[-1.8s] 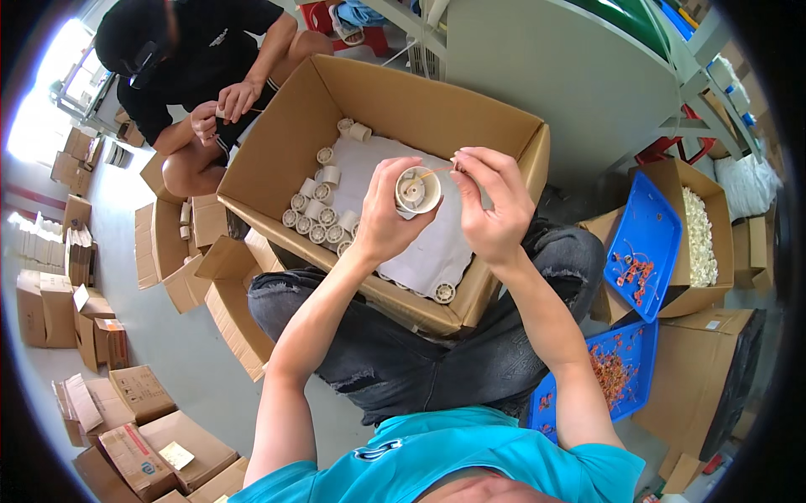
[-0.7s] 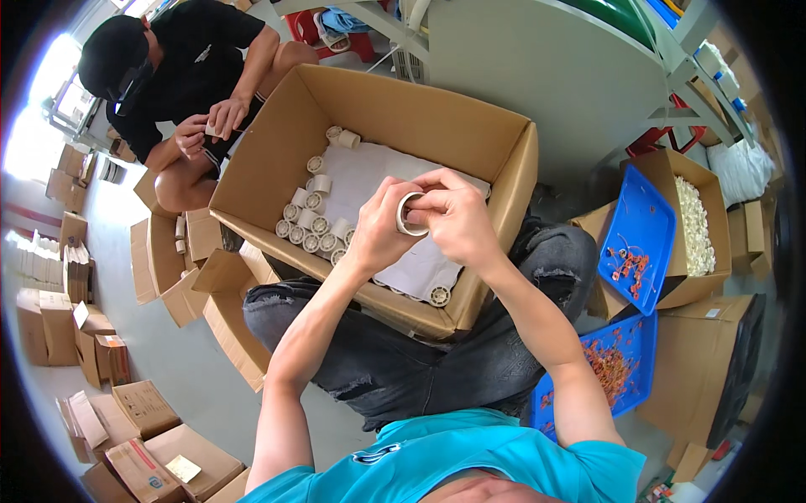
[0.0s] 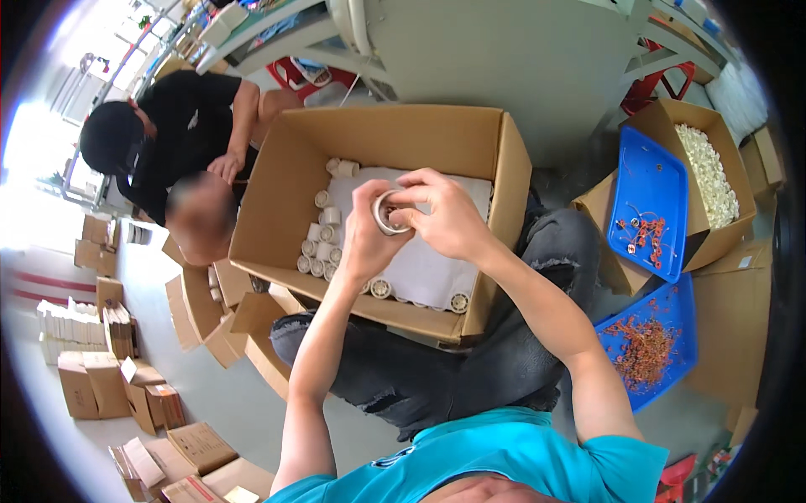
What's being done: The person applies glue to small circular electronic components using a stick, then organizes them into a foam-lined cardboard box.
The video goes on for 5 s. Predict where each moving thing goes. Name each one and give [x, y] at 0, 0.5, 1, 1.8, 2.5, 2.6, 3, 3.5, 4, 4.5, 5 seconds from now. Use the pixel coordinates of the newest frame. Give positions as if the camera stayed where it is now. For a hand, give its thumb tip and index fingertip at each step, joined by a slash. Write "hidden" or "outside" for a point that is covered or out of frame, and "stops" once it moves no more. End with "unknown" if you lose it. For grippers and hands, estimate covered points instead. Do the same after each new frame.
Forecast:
white cylindrical lamp socket: [393, 213] outside outside outside outside outside outside hidden hidden hidden hidden
white cylindrical lamp socket: hidden [370, 265] [370, 265] hidden hidden [412, 228] [400, 222] [350, 228] [343, 220] [352, 223] [379, 236]
small round contact with orange wire: hidden hidden hidden [655, 223] [604, 195] [592, 189] [512, 157] [404, 192] [434, 153] [392, 215] [383, 235]
left hand: [411, 220]/[383, 184] outside [443, 20]/outside [375, 277]/[366, 257] [394, 261]/[387, 253] [413, 236]/[407, 220] [408, 240]/[422, 200] [379, 235]/[383, 214] [380, 219]/[347, 196] [384, 217]/[355, 196] [405, 234]/[387, 213]
right hand: [399, 213]/[392, 195] [467, 144]/[473, 117] [487, 134]/[491, 106] [658, 220]/[662, 215] [698, 205]/[701, 197] [702, 203]/[703, 194] [526, 149]/[518, 136] [407, 197]/[399, 187] [433, 167]/[428, 151] [401, 217]/[390, 206] [392, 242]/[381, 232]

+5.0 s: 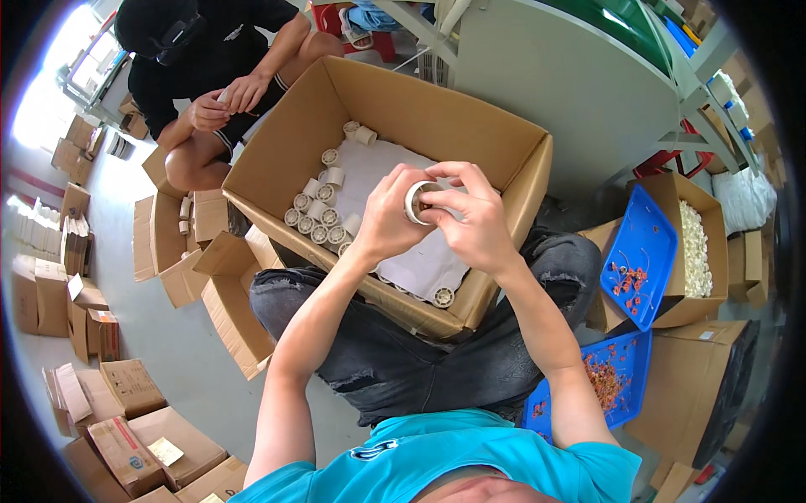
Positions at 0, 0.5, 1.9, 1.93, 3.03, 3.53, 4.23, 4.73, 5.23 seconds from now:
white cylindrical lamp socket: [423, 202] [426, 208] [420, 208] [424, 205] [509, 72] hidden hidden hidden outside
white cylindrical lamp socket: [443, 297] [443, 297] [443, 297] [443, 297] [443, 297] [443, 297] [443, 297] [441, 300] [472, 259]
small round contact with orange wire: hidden hidden hidden hidden hidden [646, 309] [664, 271] [659, 285] [630, 228]
left hand: [438, 211]/[430, 184] [442, 213]/[435, 188] [429, 217]/[431, 192] [428, 213]/[431, 188] [496, 106]/[479, 60] outside [431, 274]/[441, 250] [446, 320]/[451, 305] [459, 267]/[469, 258]
right hand: [430, 214]/[424, 200] [428, 217]/[425, 200] [414, 216]/[410, 205] [416, 214]/[412, 203] [575, 188]/[582, 165] [648, 323]/[654, 316] [660, 270]/[665, 269] [669, 281]/[671, 277] [632, 236]/[635, 223]

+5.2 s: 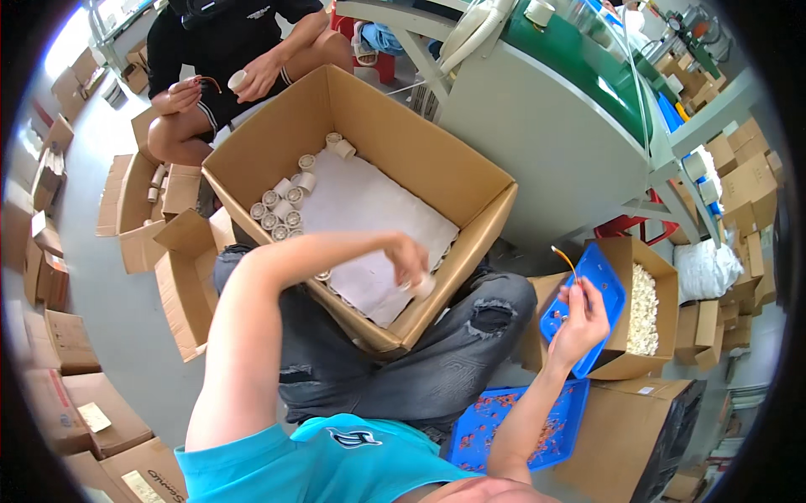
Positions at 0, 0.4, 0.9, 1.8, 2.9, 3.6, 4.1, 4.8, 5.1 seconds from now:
white cylindrical lamp socket: [422, 285] [388, 170] [366, 193] [375, 206] [391, 224] [393, 234] [390, 241] [400, 236] [402, 238]
small round contact with orange wire: [577, 279] [465, 178] [429, 193] [433, 211] [404, 228] [391, 237] hidden hidden hidden
left hand: [408, 291]/[419, 285] [392, 205]/[407, 166] [375, 222]/[391, 192] [390, 225]/[377, 191] [394, 243]/[395, 205] [401, 255]/[405, 220] [393, 261]/[403, 227] [386, 251]/[391, 226] [388, 251]/[391, 225]
right hand: [577, 287]/[582, 275] [470, 186]/[467, 167] [430, 198]/[429, 184] [433, 216]/[436, 200] [409, 236]/[409, 222] [396, 243]/[390, 231] [390, 244]/[386, 230] [386, 241]/[379, 235] [382, 241]/[375, 232]

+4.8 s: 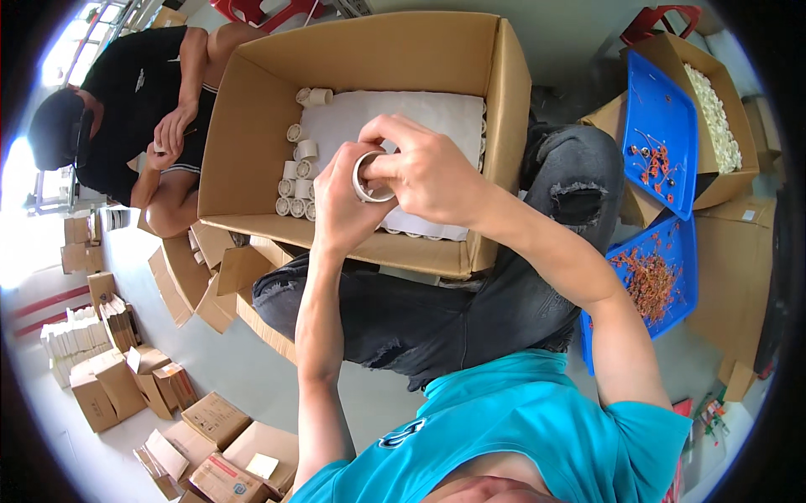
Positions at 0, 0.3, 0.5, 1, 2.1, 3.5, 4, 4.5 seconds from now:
white cylindrical lamp socket: [374, 176] [374, 180] [375, 181] [385, 139] hidden hidden hidden hidden
white cylindrical lamp socket: [370, 222] [370, 222] [370, 222] [370, 222] [370, 222] [442, 159] [447, 184] [343, 151]
small round contact with orange wire: hidden hidden hidden hidden hidden [692, 153] [694, 142] [415, 107]
left hand: [397, 182]/[380, 155] [397, 182]/[378, 155] [395, 182]/[378, 156] [403, 156]/[366, 113] [403, 102]/[401, 73] [465, 185]/[460, 140] [478, 208]/[472, 164] [393, 171]/[369, 131]
right hand: [384, 176]/[371, 176] [380, 179]/[365, 176] [379, 182]/[365, 180] [388, 143]/[370, 126] [511, 24]/[501, 1] [692, 153]/[692, 145] [696, 145]/[693, 130] [432, 114]/[410, 100]

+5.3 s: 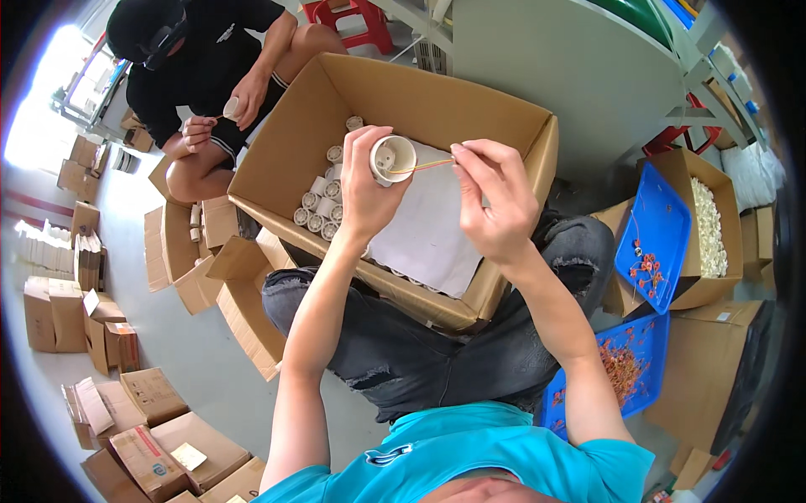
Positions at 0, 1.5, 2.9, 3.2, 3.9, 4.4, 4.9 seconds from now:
white cylindrical lamp socket: [393, 160] [433, 188] [444, 188] [454, 197] outside outside outside
white cylindrical lamp socket: [360, 246] [360, 246] [360, 246] [360, 246] [360, 246] [360, 246] [383, 229]
small round contact with orange wire: [453, 160] [427, 188] hidden hidden hidden hidden hidden
left hand: [411, 163]/[387, 131] [440, 196]/[437, 164] [448, 200]/[449, 172] [451, 205]/[454, 176] outside outside [365, 275]/[360, 266]
right hand: [460, 165]/[459, 146] [431, 195]/[427, 185] [435, 197]/[432, 189] [439, 201]/[437, 192] [632, 245]/[637, 239] [634, 258]/[636, 257] [645, 257]/[645, 260]

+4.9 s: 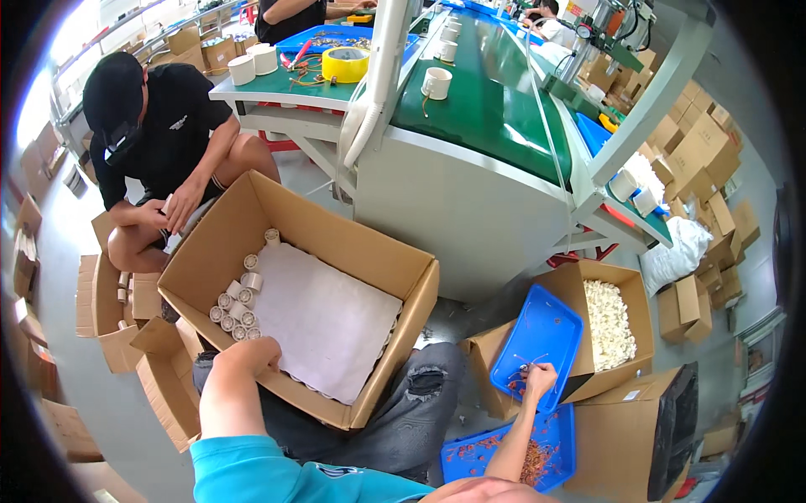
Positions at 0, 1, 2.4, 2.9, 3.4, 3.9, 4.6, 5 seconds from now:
white cylindrical lamp socket: [292, 342] [340, 303] [285, 288] [287, 288] [283, 286] [312, 307] [315, 308] [305, 313]
small round contact with orange wire: [528, 367] [532, 349] [341, 301] [321, 303] [316, 310] hidden hidden hidden
left hand: [264, 376]/[260, 366] [339, 317]/[352, 293] [304, 294]/[288, 272] [303, 297]/[290, 272] [300, 291]/[284, 270] [318, 312]/[316, 292] [326, 316]/[325, 294] [318, 321]/[317, 300]
right hand: [528, 362]/[529, 364] [533, 343]/[535, 345] [332, 308]/[332, 295] [319, 309]/[317, 297] [321, 313]/[317, 306] [312, 316]/[312, 301] [315, 314]/[312, 305] [308, 318]/[306, 316]

